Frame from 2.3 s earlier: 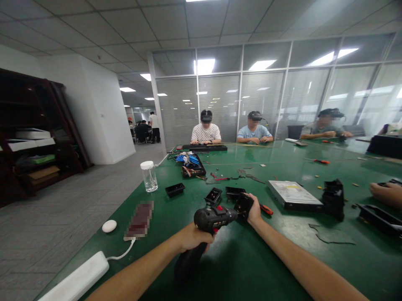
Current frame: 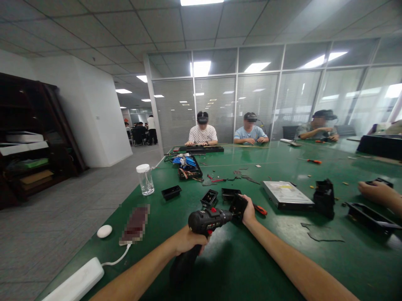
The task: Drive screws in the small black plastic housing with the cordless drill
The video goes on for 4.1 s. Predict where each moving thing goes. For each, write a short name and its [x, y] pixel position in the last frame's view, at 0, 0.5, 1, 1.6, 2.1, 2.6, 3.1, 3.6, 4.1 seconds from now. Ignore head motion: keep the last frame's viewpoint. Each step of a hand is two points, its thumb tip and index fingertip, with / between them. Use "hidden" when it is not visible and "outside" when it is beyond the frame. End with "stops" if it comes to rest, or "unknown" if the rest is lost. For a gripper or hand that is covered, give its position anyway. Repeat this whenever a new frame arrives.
black and red cordless drill: [202, 224] [200, 223] [166, 243] [177, 270] [180, 292] [176, 262] [176, 253] [176, 255] [176, 257]
small black plastic housing: [238, 207] [238, 207] [235, 209] [239, 213] [247, 214] stops
left hand: [205, 245]/[211, 244] [204, 244]/[207, 245] [177, 257]/[183, 247] [178, 288]/[182, 258] [180, 291]/[186, 263] [163, 276]/[174, 240] [162, 267]/[175, 237] [159, 268]/[174, 237] [159, 270]/[174, 239]
right hand: [245, 197]/[240, 196] [245, 196]/[240, 195] [240, 192]/[232, 196] [232, 217]/[227, 204] [212, 228]/[209, 227] [245, 210]/[247, 207] [244, 230]/[237, 227] [214, 244]/[211, 243] [203, 232]/[202, 231]

